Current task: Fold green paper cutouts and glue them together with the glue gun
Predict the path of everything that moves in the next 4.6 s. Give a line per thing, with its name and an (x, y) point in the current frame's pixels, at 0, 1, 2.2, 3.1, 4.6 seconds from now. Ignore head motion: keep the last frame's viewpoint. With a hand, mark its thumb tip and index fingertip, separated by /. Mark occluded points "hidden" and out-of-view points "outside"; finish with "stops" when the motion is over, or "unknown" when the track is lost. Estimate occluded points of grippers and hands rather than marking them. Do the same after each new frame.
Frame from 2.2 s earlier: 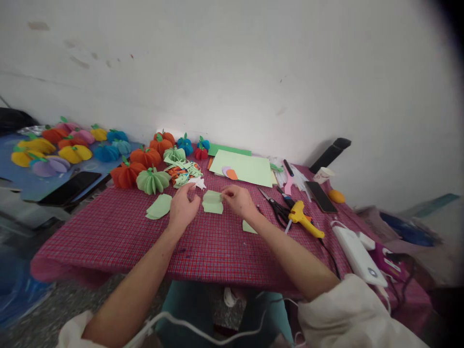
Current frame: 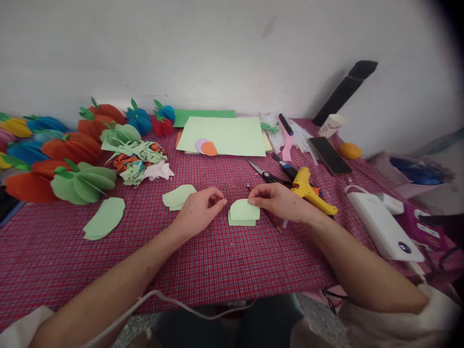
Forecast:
left hand: (226, 200)/(224, 202) (231, 202)/(226, 205) (236, 216)/(227, 208) (235, 217)/(227, 207) (227, 217)/(235, 221)
right hand: (248, 201)/(249, 205) (247, 207)/(247, 211) (246, 206)/(247, 211) (246, 207)/(247, 211) (249, 219)/(246, 221)

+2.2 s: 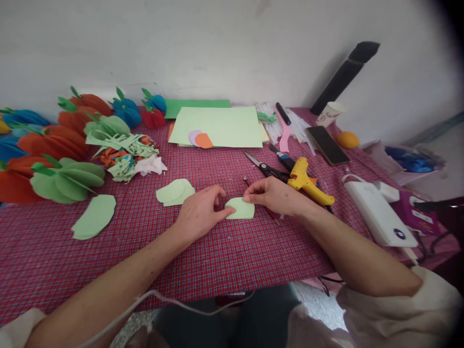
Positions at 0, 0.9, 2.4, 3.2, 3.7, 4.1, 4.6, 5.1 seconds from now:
left hand: (233, 209)/(224, 201) (231, 210)/(224, 201) (223, 211)/(232, 214) (220, 227)/(233, 220) (218, 226)/(233, 220) (221, 226)/(236, 216) (246, 241)/(240, 212) (239, 255)/(237, 215)
right hand: (243, 199)/(244, 204) (243, 200)/(244, 204) (247, 212)/(243, 214) (253, 226)/(240, 217) (245, 212)/(230, 209) (259, 199)/(245, 195) (254, 212)/(244, 203) (260, 222)/(246, 212)

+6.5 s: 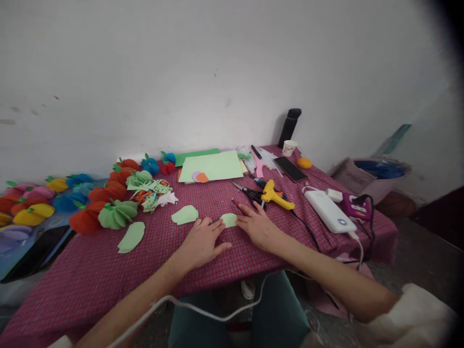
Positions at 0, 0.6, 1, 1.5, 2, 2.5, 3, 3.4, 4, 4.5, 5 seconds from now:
left hand: (231, 245)/(227, 225) (234, 241)/(230, 219) (236, 242)/(230, 217) (233, 253)/(227, 223) (214, 222)/(217, 208) (211, 223)/(217, 215) (230, 238)/(229, 221) (239, 257)/(232, 227) (240, 258)/(232, 224) (244, 249)/(230, 220) (243, 251)/(230, 222)
right hand: (243, 227)/(233, 225) (235, 223)/(225, 218) (237, 227)/(227, 220) (244, 231)/(232, 226) (243, 220)/(231, 217) (231, 226)/(223, 218) (234, 236)/(226, 221) (233, 240)/(226, 222) (259, 210)/(252, 197) (241, 232)/(237, 218) (230, 238)/(226, 220)

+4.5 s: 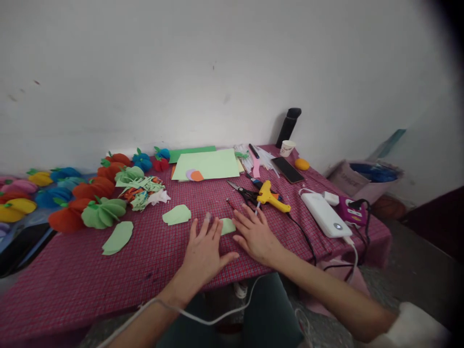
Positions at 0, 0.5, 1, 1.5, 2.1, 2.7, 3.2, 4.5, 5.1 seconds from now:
left hand: (238, 254)/(224, 222) (236, 255)/(224, 224) (235, 255)/(226, 224) (239, 266)/(228, 228) (239, 265)/(230, 230) (237, 264)/(227, 228) (238, 257)/(228, 224) (241, 258)/(230, 224) (237, 263)/(230, 229)
right hand: (235, 235)/(232, 220) (224, 241)/(220, 222) (225, 250)/(221, 224) (226, 258)/(223, 230) (231, 256)/(228, 232) (230, 254)/(226, 231) (230, 239)/(223, 227) (236, 241)/(228, 226) (235, 253)/(229, 232)

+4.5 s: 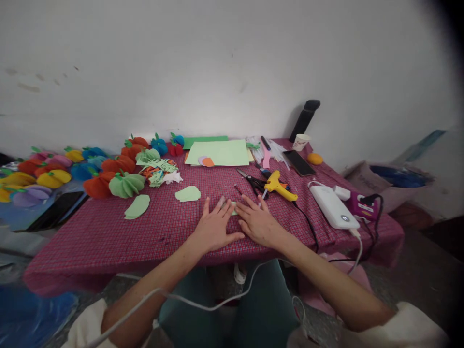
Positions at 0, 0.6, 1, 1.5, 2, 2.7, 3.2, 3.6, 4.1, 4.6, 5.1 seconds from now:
yellow hot glue gun: (276, 184) (276, 184) (276, 184) (274, 183) (293, 169) (257, 187) (251, 191) (249, 192) stops
left hand: (243, 233)/(236, 204) (240, 237)/(235, 209) (231, 225)/(224, 199) (232, 240)/(236, 230) (241, 235)/(243, 228) (246, 234)/(240, 216) stops
right hand: (240, 219)/(233, 206) (239, 228)/(235, 211) (275, 197)/(272, 180) (282, 193)/(279, 181) (289, 183)/(290, 173) (254, 198)/(255, 203) (248, 200)/(249, 204) (248, 203)/(246, 205) (249, 205)/(252, 207) (247, 206)/(249, 207) (246, 202)/(253, 207)

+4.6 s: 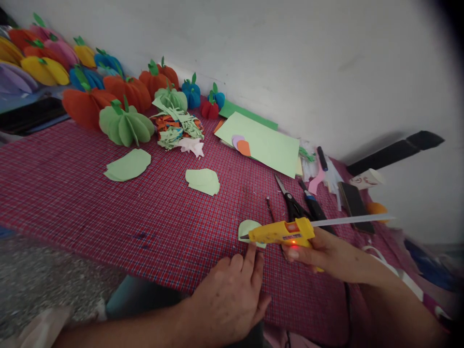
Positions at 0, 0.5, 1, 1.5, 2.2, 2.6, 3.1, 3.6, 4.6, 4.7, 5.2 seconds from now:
yellow hot glue gun: (291, 233) (291, 227) (291, 234) (291, 228) (291, 231) (290, 225) (296, 224) (303, 227) (316, 241) (316, 243) (319, 252)
right hand: (287, 252)/(282, 249) (287, 244)/(288, 252) (289, 253)/(284, 252) (287, 245)/(286, 250) (286, 249)/(274, 241) (285, 242)/(276, 239) (290, 244)/(284, 243) (297, 245)/(297, 249) (310, 258)/(301, 254) (311, 261)/(304, 259) (315, 274)/(308, 270)

